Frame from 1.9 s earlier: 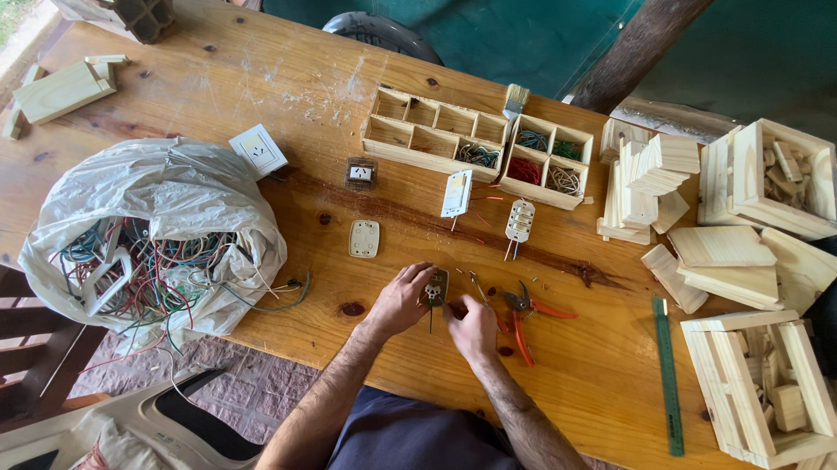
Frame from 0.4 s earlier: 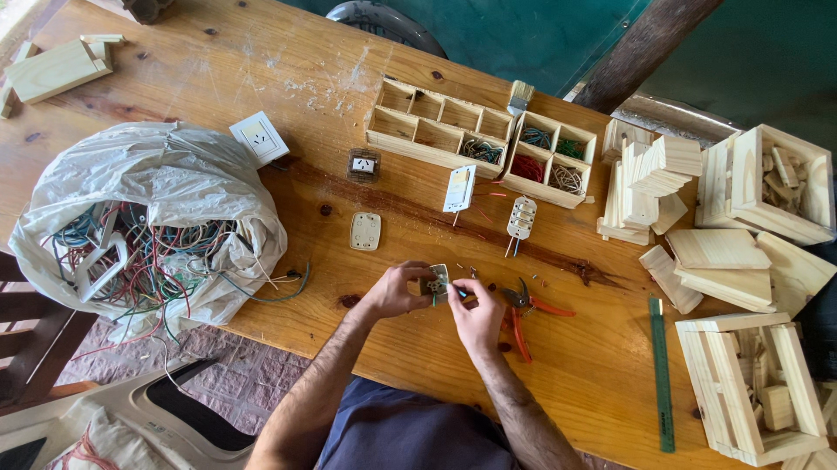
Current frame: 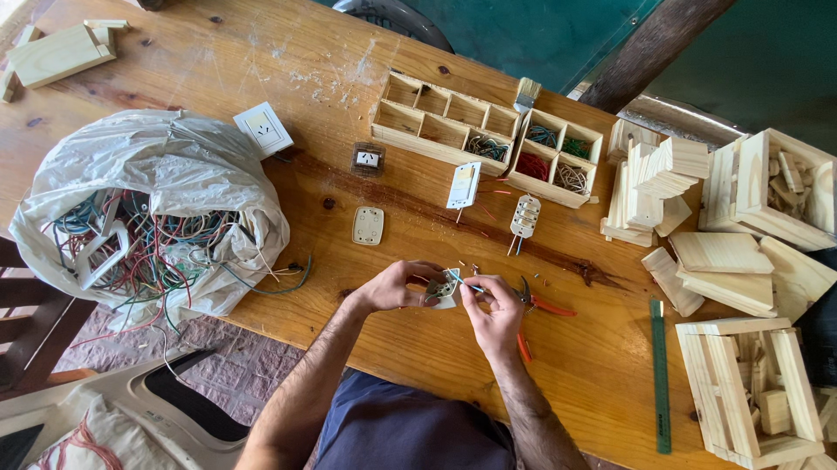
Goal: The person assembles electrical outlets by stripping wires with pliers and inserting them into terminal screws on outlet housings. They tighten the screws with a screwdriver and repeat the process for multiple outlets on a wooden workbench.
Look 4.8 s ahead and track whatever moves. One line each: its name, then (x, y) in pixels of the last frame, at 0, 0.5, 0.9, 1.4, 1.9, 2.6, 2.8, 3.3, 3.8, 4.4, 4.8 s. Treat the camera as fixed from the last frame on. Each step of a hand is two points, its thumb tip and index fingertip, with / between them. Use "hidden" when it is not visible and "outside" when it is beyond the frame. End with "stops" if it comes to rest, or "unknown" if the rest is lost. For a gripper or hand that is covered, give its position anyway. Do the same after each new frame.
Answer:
open outlet housing with wires: (443, 287) (446, 290) (446, 290) (443, 286) (441, 282) (441, 279) (441, 278) (439, 276) (444, 269) (448, 264) (448, 263)
short blue wire: (468, 286) (470, 299) (468, 300) (454, 302) (457, 300) (456, 299) (456, 297) (464, 301) (466, 296) (470, 292) (470, 291)
left hand: (440, 304)/(448, 280) (439, 312)/(447, 284) (439, 313)/(447, 285) (439, 309)/(444, 283) (436, 307)/(441, 279) (436, 304)/(442, 274) (435, 303)/(443, 273) (432, 299)/(441, 269) (436, 295)/(441, 265) (440, 290)/(445, 260) (444, 288)/(446, 259)
right hand: (462, 286)/(465, 281) (463, 301)/(462, 296) (461, 299)/(460, 297) (461, 307)/(455, 309) (465, 302)/(459, 309) (463, 302)/(457, 307) (463, 300)/(457, 306) (453, 298)/(458, 293) (458, 291)/(458, 295) (462, 290)/(465, 289) (463, 285)/(465, 288)

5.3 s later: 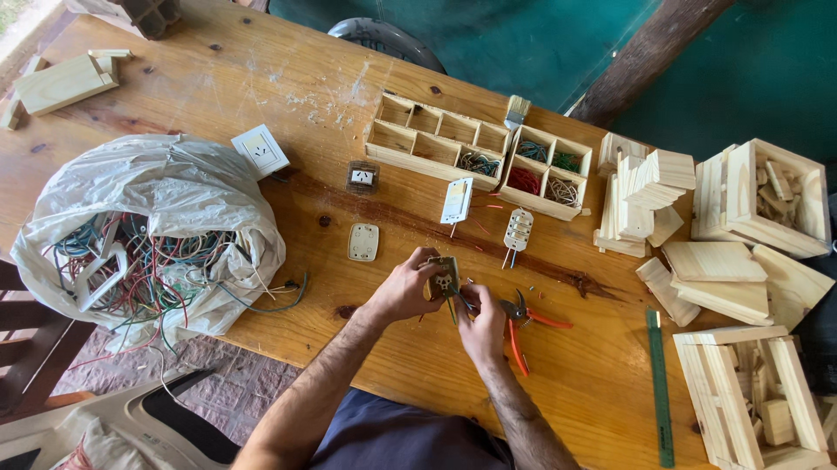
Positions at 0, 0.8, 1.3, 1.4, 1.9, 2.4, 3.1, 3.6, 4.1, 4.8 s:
red-handled screwdriver: hidden hidden hidden hidden hidden (487, 306) (486, 299) (467, 297) (459, 293) (459, 288)
left hand: (441, 302)/(443, 275) (451, 308)/(452, 280) (446, 299)/(449, 268) (443, 298)/(445, 266) (447, 297)/(453, 248) (432, 304)/(442, 261) stops
right hand: (456, 297)/(462, 290) (463, 301)/(470, 292) (458, 298)/(465, 288) (455, 298)/(461, 287) (458, 302)/(466, 289) (497, 313)/(503, 303) (490, 308)/(492, 302) (466, 302)/(471, 296) (462, 300)/(471, 300) (462, 302)/(470, 272)

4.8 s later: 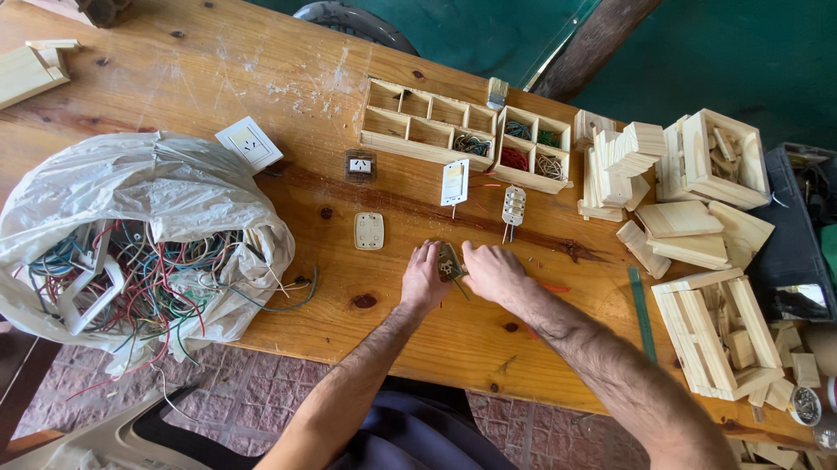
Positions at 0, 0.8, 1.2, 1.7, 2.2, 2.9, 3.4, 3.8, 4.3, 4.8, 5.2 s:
red-handled screwdriver: (462, 268) hidden hidden hidden hidden hidden hidden (472, 266) (485, 295) (490, 293) (494, 290)
left hand: (450, 282)/(442, 241) (448, 279)/(442, 242) (449, 281)/(441, 241) (447, 281)/(441, 241) (447, 280)/(442, 240) (449, 282)/(441, 242) (450, 281)/(442, 241) (447, 286)/(442, 242) (433, 294)/(440, 244) (421, 274)/(428, 253) (421, 274)/(428, 252)
right hand: (465, 280)/(470, 251) (471, 263)/(460, 259) (464, 267)/(468, 267) (457, 272)/(465, 264) (463, 261)/(456, 263) (458, 268)/(463, 259) (460, 270)/(456, 262) (471, 266)/(477, 256) (466, 299)/(477, 294) (473, 297)/(488, 288) (469, 287)/(476, 283)

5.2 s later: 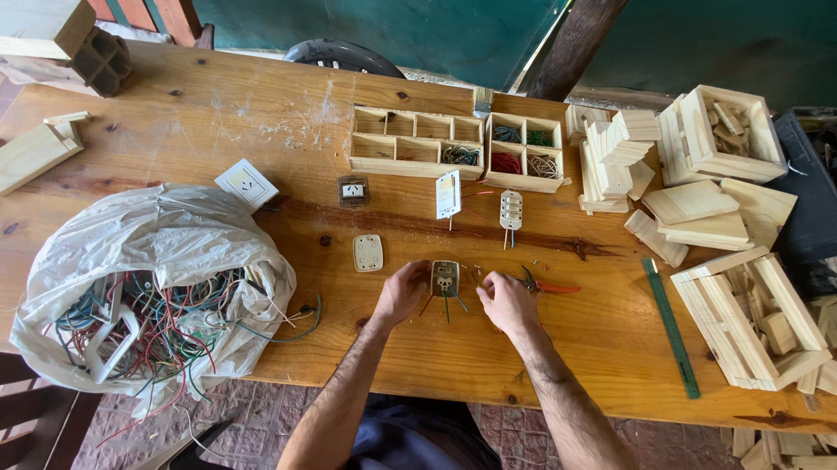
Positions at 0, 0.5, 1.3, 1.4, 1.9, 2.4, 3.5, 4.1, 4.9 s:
white wire with black tape: (296, 313) (296, 313) (296, 313) (296, 313) (296, 313) (296, 313) (282, 312) (280, 320) (280, 304)
left hand: (427, 286)/(432, 263) (434, 284)/(430, 281) (432, 281)/(429, 281) (433, 281)/(430, 281) (429, 281)/(427, 279) (373, 308)/(374, 300) (306, 304)/(302, 307) (285, 315)/(279, 320) (285, 300)/(281, 303)
right hand: (476, 293)/(483, 289) (458, 281)/(458, 280) (462, 283)/(463, 282) (465, 283)/(464, 283) (470, 290)/(468, 291) (479, 294)/(477, 293) (392, 345)/(391, 344) (381, 341)/(381, 338) (373, 338)/(369, 333)

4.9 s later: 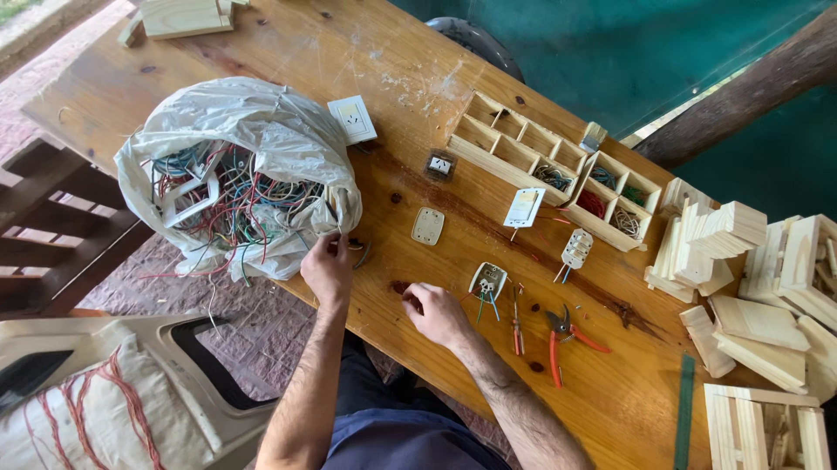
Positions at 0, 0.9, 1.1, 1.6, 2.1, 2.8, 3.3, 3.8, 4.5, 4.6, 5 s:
orange-handled pliers: (564, 332) (564, 332) (564, 332) (564, 332) (564, 332) (564, 332) (561, 330) (572, 315) (495, 284) (475, 280) (419, 278)
white wire with black tape: (341, 235) (377, 241) (381, 242) (378, 241) (376, 241) (386, 244) (399, 246) (396, 248) (385, 247) stops
left hand: (345, 235)/(340, 236) (399, 264)/(395, 260) (399, 264)/(396, 263) (384, 256)/(387, 256) (382, 258)/(386, 255) (406, 268)/(410, 262) (420, 273)/(424, 268) (414, 274)/(418, 267) (392, 278)/(395, 276) (388, 279)/(390, 277) (376, 277)/(379, 278)
right hand: (406, 304)/(404, 298) (405, 289)/(404, 287) (405, 290)/(404, 290) (403, 289)/(402, 289) (400, 294)/(398, 292) (447, 302)/(446, 303) (536, 351)/(578, 322) (558, 341)/(583, 318) (491, 296)/(484, 275) (469, 291)/(463, 278) (419, 288)/(415, 280)

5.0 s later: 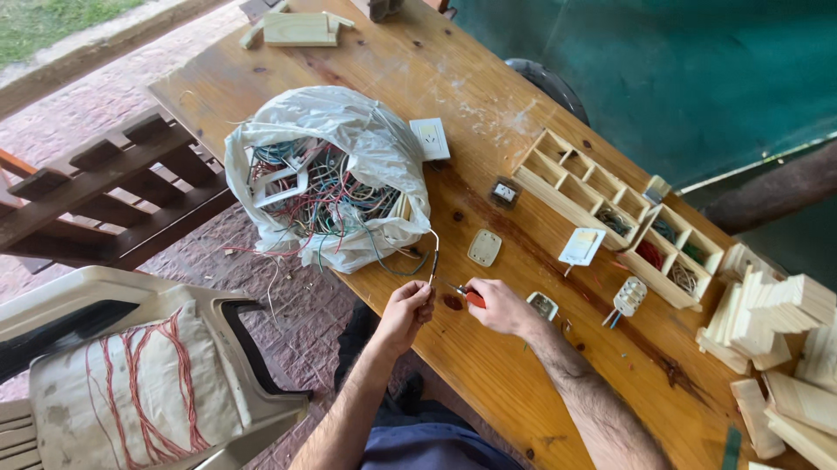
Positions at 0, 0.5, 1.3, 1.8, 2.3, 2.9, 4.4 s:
orange-handled pliers: (471, 295) (456, 286) (458, 280) (462, 278) (513, 308) (571, 351) (571, 354)
white wire with black tape: (435, 261) (434, 255) (436, 250) (428, 228) stops
short white wire piece: hidden hidden hidden (430, 272) (478, 285) (535, 318) (554, 321)
left hand: (429, 287)/(432, 289) (427, 279)/(430, 281) (429, 272)/(433, 275) (434, 274)/(437, 276) (481, 289)/(482, 290) (538, 320)/(541, 327) (554, 325)/(556, 333)
right hand: (469, 305)/(466, 297) (455, 298)/(456, 296) (461, 297)/(461, 291) (464, 296)/(465, 289) (511, 323)/(507, 312) (559, 367)/(561, 359) (553, 369)/(560, 361)

